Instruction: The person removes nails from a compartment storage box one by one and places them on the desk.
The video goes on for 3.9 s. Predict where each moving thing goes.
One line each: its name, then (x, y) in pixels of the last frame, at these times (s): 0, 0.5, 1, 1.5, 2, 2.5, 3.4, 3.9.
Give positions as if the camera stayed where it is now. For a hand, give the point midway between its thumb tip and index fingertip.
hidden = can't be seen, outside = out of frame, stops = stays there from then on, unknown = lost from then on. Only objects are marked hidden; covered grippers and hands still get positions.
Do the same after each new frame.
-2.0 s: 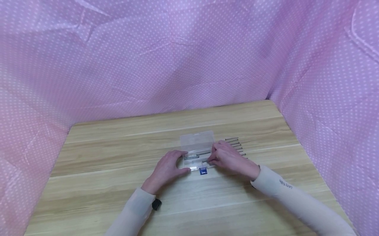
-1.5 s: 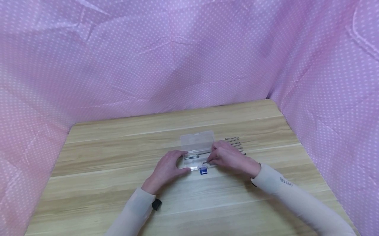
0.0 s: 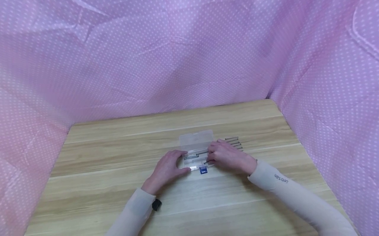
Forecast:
dark metal nail: (208, 162) (209, 162) (209, 162) (210, 162) (209, 161) (211, 158) (226, 153) (232, 153)
right hand: (207, 164) (207, 163) (208, 163) (208, 162) (209, 161) (211, 161) (225, 156) (232, 156)

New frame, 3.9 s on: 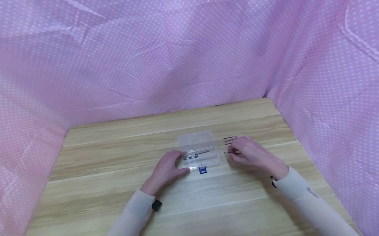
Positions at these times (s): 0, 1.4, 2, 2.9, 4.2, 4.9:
dark metal nail: (230, 153) (236, 137) (232, 133) (230, 134) stops
right hand: (231, 155) (236, 136) (232, 133) (228, 134) (228, 135) (229, 131)

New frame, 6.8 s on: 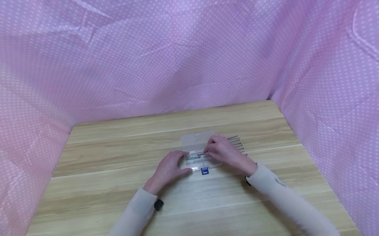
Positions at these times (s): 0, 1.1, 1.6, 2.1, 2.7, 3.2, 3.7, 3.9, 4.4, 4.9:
dark metal nail: (203, 154) (205, 155) (206, 154) (206, 155) (205, 157) (206, 156) (207, 156) (208, 155) (210, 153) (213, 150)
right hand: (205, 156) (204, 157) (205, 157) (205, 157) (204, 156) (206, 157) (207, 157) (208, 157) (211, 154) (215, 152)

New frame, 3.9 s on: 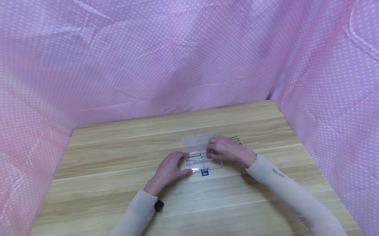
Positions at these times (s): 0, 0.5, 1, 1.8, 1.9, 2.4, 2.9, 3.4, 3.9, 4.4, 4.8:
dark metal nail: (207, 156) (210, 153) (213, 151) (222, 146) (224, 145) (227, 143) (231, 139) (232, 137) stops
right hand: (208, 158) (210, 155) (214, 153) (224, 147) (225, 146) (229, 144) (233, 141) (233, 138) (233, 135) stops

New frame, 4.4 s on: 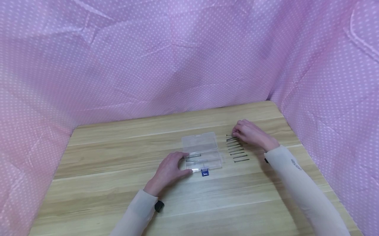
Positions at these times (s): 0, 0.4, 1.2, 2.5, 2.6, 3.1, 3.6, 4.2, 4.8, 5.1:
right hand: (233, 135) (233, 135) (232, 135) (220, 144) (218, 146) (208, 154) (204, 157) stops

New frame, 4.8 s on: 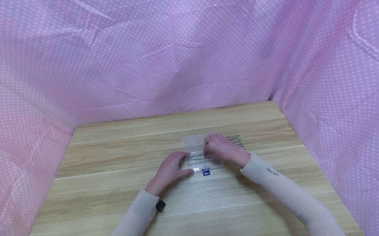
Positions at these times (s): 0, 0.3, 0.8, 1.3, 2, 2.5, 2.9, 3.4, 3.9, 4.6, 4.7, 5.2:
silver metal nail: hidden hidden (205, 156) (203, 157) (205, 158) (205, 157) (205, 157) (205, 157) (205, 157) (212, 151) (214, 150) (222, 141)
right hand: (205, 160) (205, 159) (204, 159) (203, 159) (204, 159) (205, 160) (205, 159) (205, 158) (207, 158) (214, 151) (216, 150) (224, 141)

